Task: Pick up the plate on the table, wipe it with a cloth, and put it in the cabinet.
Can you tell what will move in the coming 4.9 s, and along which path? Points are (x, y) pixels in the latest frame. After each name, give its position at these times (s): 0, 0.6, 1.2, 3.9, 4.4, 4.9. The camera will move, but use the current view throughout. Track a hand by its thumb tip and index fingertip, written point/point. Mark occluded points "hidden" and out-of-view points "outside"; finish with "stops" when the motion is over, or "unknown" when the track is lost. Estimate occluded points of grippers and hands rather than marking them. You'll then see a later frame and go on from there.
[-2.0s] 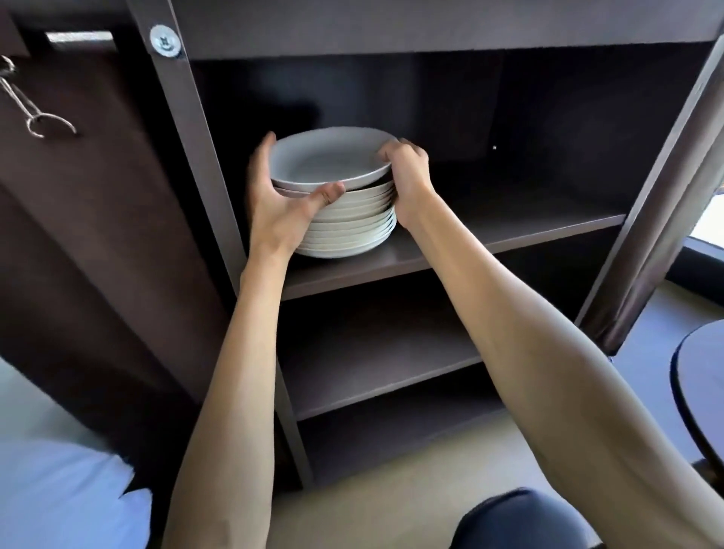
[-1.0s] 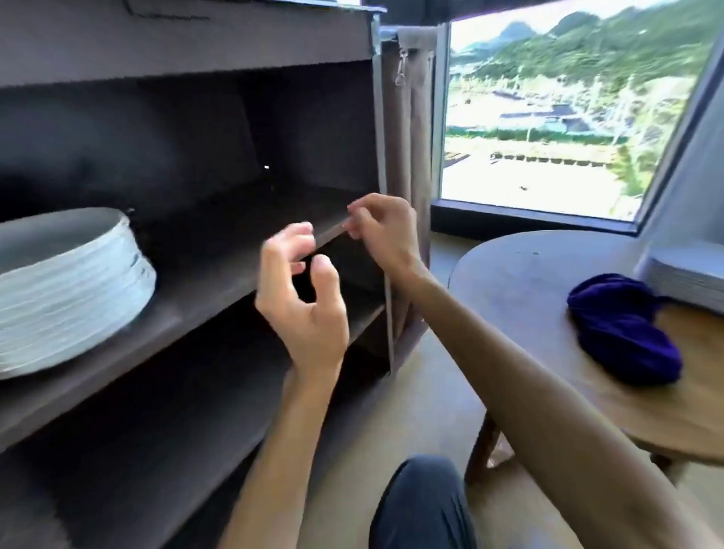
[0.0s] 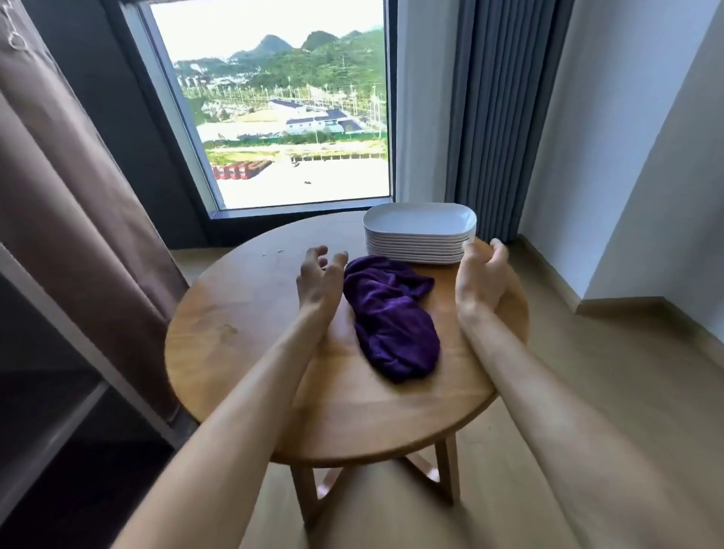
purple cloth: (391, 316) (391, 316) (391, 316) (311, 331) (304, 323) (310, 349)
stack of white rectangular plates: (420, 235) (421, 236) (305, 263) (307, 272) stops
white rectangular plate: (420, 220) (423, 222) (310, 248) (273, 294) (270, 292) (266, 289)
left hand: (342, 253)/(328, 250) (380, 226)/(365, 215) (257, 262)/(260, 255) (210, 307)/(266, 292) unknown
right hand: (473, 242)/(493, 241) (449, 228)/(456, 228) (329, 252)/(348, 255) (296, 304)/(315, 283) (255, 260)/(260, 253) (273, 324)/(287, 308)

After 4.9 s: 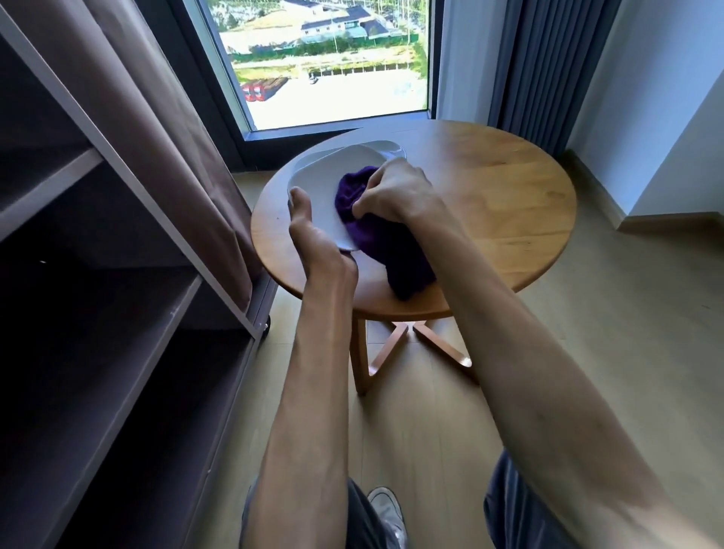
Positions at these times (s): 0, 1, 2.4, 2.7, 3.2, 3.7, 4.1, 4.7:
purple cloth: (382, 234) (407, 236) (388, 231) (385, 250) (387, 255) (388, 254) (390, 253) (394, 246)
white rectangular plate: (331, 192) (340, 183) (347, 147) (336, 154) (353, 160) (380, 166) stops
left hand: (300, 189)/(317, 190) (293, 177)/(310, 171) (349, 183)/(327, 173) (323, 178)/(322, 165) (334, 202)/(321, 166) (335, 208)/(344, 175) (369, 208)/(346, 175) (367, 187)/(350, 149)
right hand: (354, 211)/(362, 201) (408, 176)/(408, 171) (393, 200)/(393, 185) (386, 212)/(382, 190) (392, 218)/(386, 200) (393, 209)/(392, 198) (395, 207)/(394, 200) (407, 197)/(406, 191)

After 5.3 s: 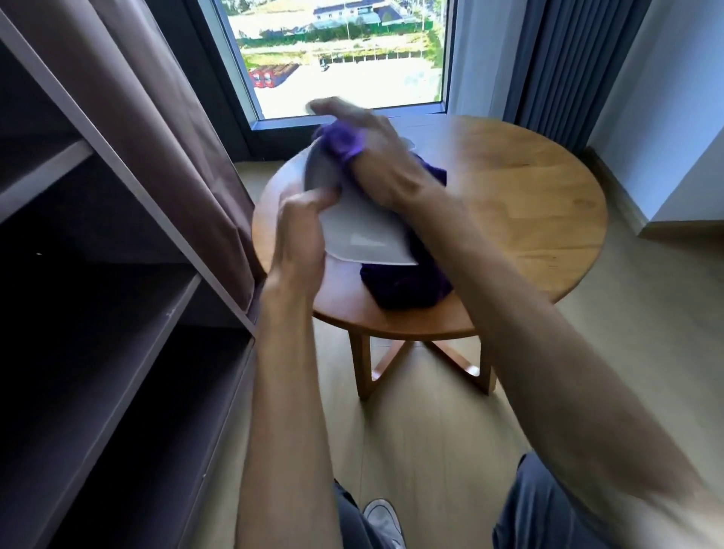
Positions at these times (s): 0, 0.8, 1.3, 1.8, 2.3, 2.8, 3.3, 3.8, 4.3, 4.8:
purple cloth: (405, 255) (432, 253) (395, 270) (395, 270) (395, 270) (395, 270) (395, 270) (395, 270) (395, 270) (407, 264)
white rectangular plate: (360, 217) (244, 118) (309, 174) outside outside outside outside outside hidden hidden
white rectangular plate: (146, 198) (146, 198) (146, 198) (146, 198) (146, 198) (146, 198) (146, 198) (146, 198) (146, 198) (239, 72)
left hand: (334, 188)/(347, 168) (210, 168)/(229, 143) (237, 170)/(261, 165) outside outside outside outside outside (305, 170)/(288, 191) (294, 164)/(295, 158)
right hand: (331, 136)/(314, 114) (453, 190)/(438, 186) (427, 152)/(409, 108) outside/(54, 122) outside outside outside (132, 170)/(126, 170) (389, 161)/(407, 163) (412, 191)/(436, 189)

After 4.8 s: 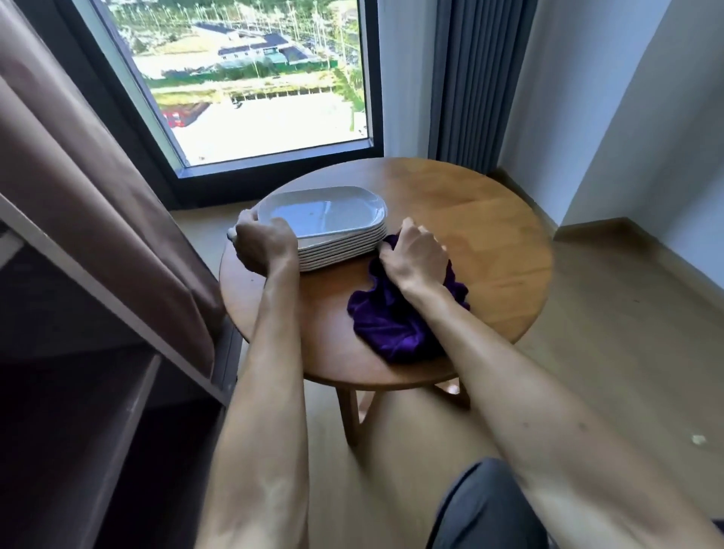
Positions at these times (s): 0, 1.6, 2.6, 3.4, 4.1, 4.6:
purple cloth: (399, 311) (400, 288) (382, 283) (407, 284) (411, 256) (376, 241)
left hand: (265, 226)/(263, 219) (280, 218)/(303, 211) (266, 189)/(283, 184) (284, 133)/(299, 137) (273, 208)/(264, 201) (305, 202)/(285, 189)
right hand: (386, 239)/(406, 234) (361, 227)/(371, 215) (310, 223)/(311, 216) (300, 163)/(290, 158) (348, 145)/(343, 145) (349, 190)/(339, 208)

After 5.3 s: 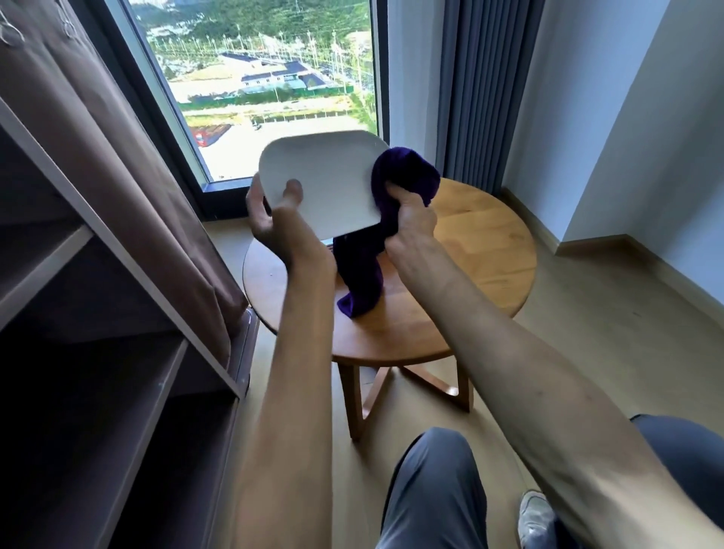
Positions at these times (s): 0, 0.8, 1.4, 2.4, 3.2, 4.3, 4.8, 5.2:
purple cloth: (382, 221) (399, 203) (405, 212) (395, 204) (353, 193) (395, 266) (414, 256) (414, 256)
white rectangular plate: (325, 183) (362, 165) (353, 235) (345, 187) (365, 246) (301, 208) (149, 193) outside
left hand: (298, 194)/(269, 175) (353, 198)/(335, 185) (304, 234)/(321, 222) (351, 217)/(325, 208) (325, 198)/(350, 198) (266, 221)/(265, 212) (101, 202)/(51, 206) outside
right hand: (372, 191)/(382, 187) (391, 176)/(398, 170) (406, 222)/(391, 206) (375, 201)/(380, 201) (328, 186)/(350, 170) (425, 233)/(438, 196) (236, 197)/(246, 180) (3, 298)/(24, 234)

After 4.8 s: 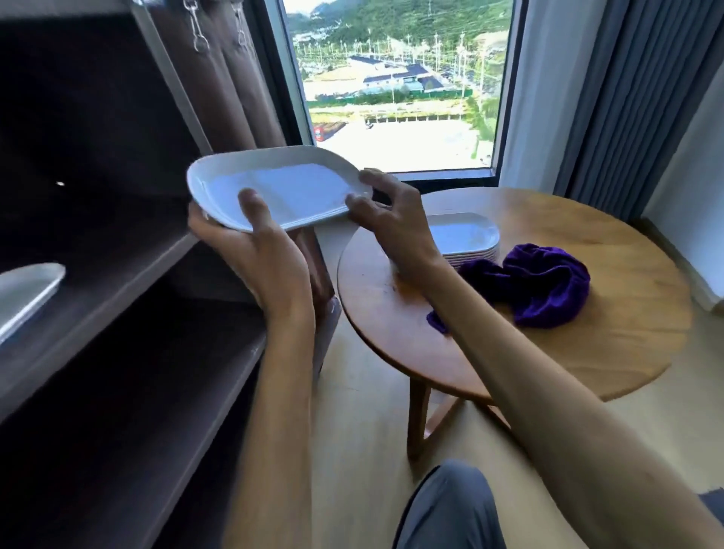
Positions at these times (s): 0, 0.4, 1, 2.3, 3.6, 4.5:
purple cloth: (526, 285) (526, 285) (526, 285) (526, 285) (506, 282) (522, 278)
white rectangular plate: (279, 187) (76, 227) outside outside hidden hidden
white rectangular plate: (460, 232) (460, 232) (460, 232) (460, 232) (413, 230) (438, 232)
left hand: (243, 191)/(206, 190) (27, 238)/outside outside outside (398, 235)/(397, 231) (429, 217)/(446, 210)
right hand: (351, 199)/(362, 183) (162, 259)/(183, 209) (32, 289)/(43, 244) (56, 297)/(49, 257) (506, 258)/(515, 259) (497, 208)/(499, 202)

